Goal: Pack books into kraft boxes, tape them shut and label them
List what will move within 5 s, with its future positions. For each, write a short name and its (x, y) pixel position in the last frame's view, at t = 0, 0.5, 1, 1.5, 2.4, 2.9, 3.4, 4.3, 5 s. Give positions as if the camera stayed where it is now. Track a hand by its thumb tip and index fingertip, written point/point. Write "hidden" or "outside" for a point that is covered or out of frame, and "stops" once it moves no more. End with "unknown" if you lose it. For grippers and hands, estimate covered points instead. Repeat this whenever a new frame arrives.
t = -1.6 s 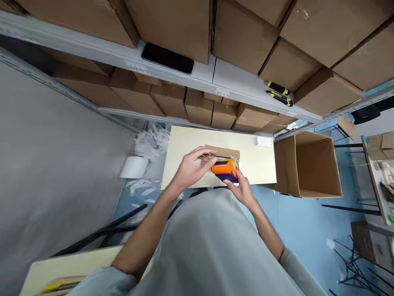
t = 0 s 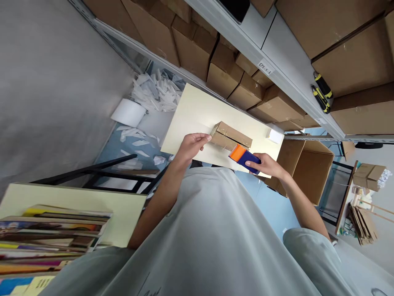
orange and blue tape dispenser: (244, 158) (237, 139) (234, 139) (236, 141) (274, 160) (259, 155) (261, 157) (293, 59) (294, 67)
left hand: (212, 137)/(210, 139) (207, 128)/(206, 129) (213, 131)/(207, 130) (221, 129)/(220, 133) unknown
right hand: (245, 164)/(249, 166) (235, 142)/(241, 146) (231, 141)/(238, 145) (232, 144)/(240, 147) (274, 162)/(275, 169) (256, 158)/(259, 161) (259, 158)/(259, 160) (294, 72)/(293, 67) (257, 149)/(259, 142)

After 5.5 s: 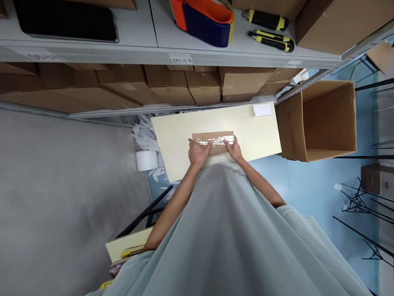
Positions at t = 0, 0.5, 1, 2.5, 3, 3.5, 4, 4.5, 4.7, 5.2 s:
small kraft box: (214, 142) (214, 144) (213, 144) (214, 143) (224, 139) (228, 135) (226, 139) stops
left hand: (210, 141)/(192, 138) (214, 145)/(208, 134) (207, 154)/(202, 140) (197, 150)/(195, 141) (204, 153)/(205, 144) (214, 154)/(212, 146) (212, 143)/(210, 134) (256, 127)/(258, 123) (252, 130)/(255, 126) (255, 131)/(257, 128)
right hand: (223, 141)/(231, 134) (222, 147)/(222, 135) (226, 150)/(226, 138) (231, 147)/(233, 139) (241, 149)/(241, 143) (247, 145)/(244, 141) (262, 132)/(258, 130) (254, 119)/(251, 114) (255, 120)/(250, 118) (256, 117)/(252, 116)

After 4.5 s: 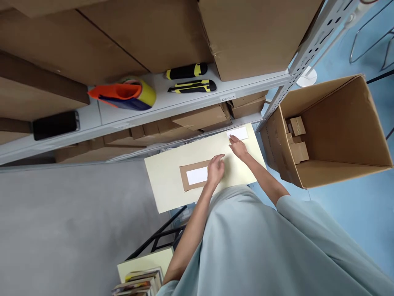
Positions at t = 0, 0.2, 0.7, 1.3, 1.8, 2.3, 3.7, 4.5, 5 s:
white shipping label: hidden hidden (237, 134) (249, 128) (254, 130) hidden (174, 196) (176, 198) (184, 184)
left hand: (221, 161)/(225, 155) (218, 163)/(223, 157) (222, 164)/(226, 159) (236, 145)/(237, 137) (242, 142)/(245, 133) (242, 143)/(245, 133) (155, 203)/(164, 201) (143, 200)/(161, 195) (167, 217)/(177, 210)
right hand: (231, 145)/(227, 140) (233, 146)/(229, 143) (234, 143)/(230, 142) (258, 129)/(256, 131) (261, 134)/(259, 136) unknown

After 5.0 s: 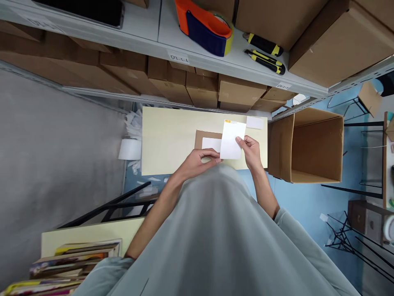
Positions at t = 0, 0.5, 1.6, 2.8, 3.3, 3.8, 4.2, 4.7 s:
white shipping label: (233, 140) (232, 141) (195, 149) (188, 138) (204, 138) (224, 137) (223, 136) (228, 139)
left hand: (223, 160)/(221, 161) (223, 159)/(221, 162) (180, 152)/(181, 156) (83, 99)/(86, 101) (195, 134)/(195, 139) (218, 133)/(214, 135) (217, 134)/(214, 137) (222, 137)/(217, 138)
right hand: (236, 137)/(237, 144) (234, 138)/(235, 144) (207, 149)/(207, 152) (197, 142)/(199, 145) (206, 151)/(204, 152) (216, 157)/(215, 159) (235, 139)/(234, 141) (235, 142)/(235, 145)

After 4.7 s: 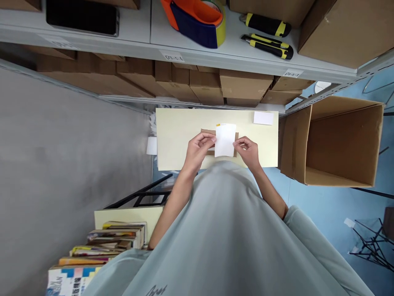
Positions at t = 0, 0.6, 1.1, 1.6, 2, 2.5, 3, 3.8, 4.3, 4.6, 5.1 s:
white shipping label: (225, 140) (215, 142) (206, 151) (218, 146) stops
left hand: (217, 139)/(214, 139) (210, 142)/(211, 140) (208, 148)/(205, 145) (219, 149)/(217, 153) (220, 148)/(217, 151) (219, 149)/(217, 151) (217, 149)/(218, 151) (213, 145)/(216, 147) (216, 154)/(215, 139) (218, 149)/(218, 135) (214, 147)/(214, 133)
right hand: (233, 142)/(234, 145) (223, 152)/(222, 152) (217, 156)/(216, 159) (226, 138)/(225, 140) (222, 134)/(221, 138) (221, 134)/(221, 137) (221, 135)/(221, 136) (221, 140)/(219, 135) (230, 156)/(230, 145) (224, 149)/(225, 137) (226, 147)/(228, 136)

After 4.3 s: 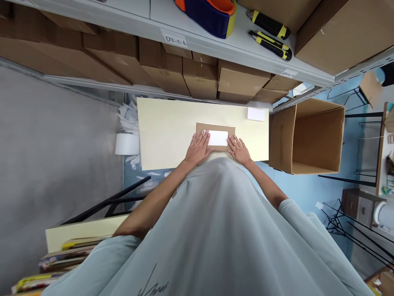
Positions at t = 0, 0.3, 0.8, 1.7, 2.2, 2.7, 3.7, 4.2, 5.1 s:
orange and blue tape dispenser: (208, 15) (208, 15) (208, 15) (208, 15) (208, 15) (208, 15) (200, 13) (216, 121) (220, 143)
small kraft box: (215, 137) (215, 137) (214, 137) (216, 137) (213, 131) (208, 127) stops
white shipping label: (217, 138) (217, 138) (216, 137) (216, 137) (213, 132) (207, 127) stops
left hand: (214, 148)/(211, 133) (216, 144)/(215, 130) (212, 141)/(211, 127) (211, 140)/(202, 127) (200, 139)/(196, 130) (191, 127)/(187, 117) (197, 71)/(195, 50) (211, 139)/(211, 135) (202, 130)/(204, 123)
right hand: (228, 150)/(226, 139) (221, 144)/(222, 132) (223, 141)/(224, 130) (226, 141)/(229, 130) (228, 137)/(229, 129) unknown

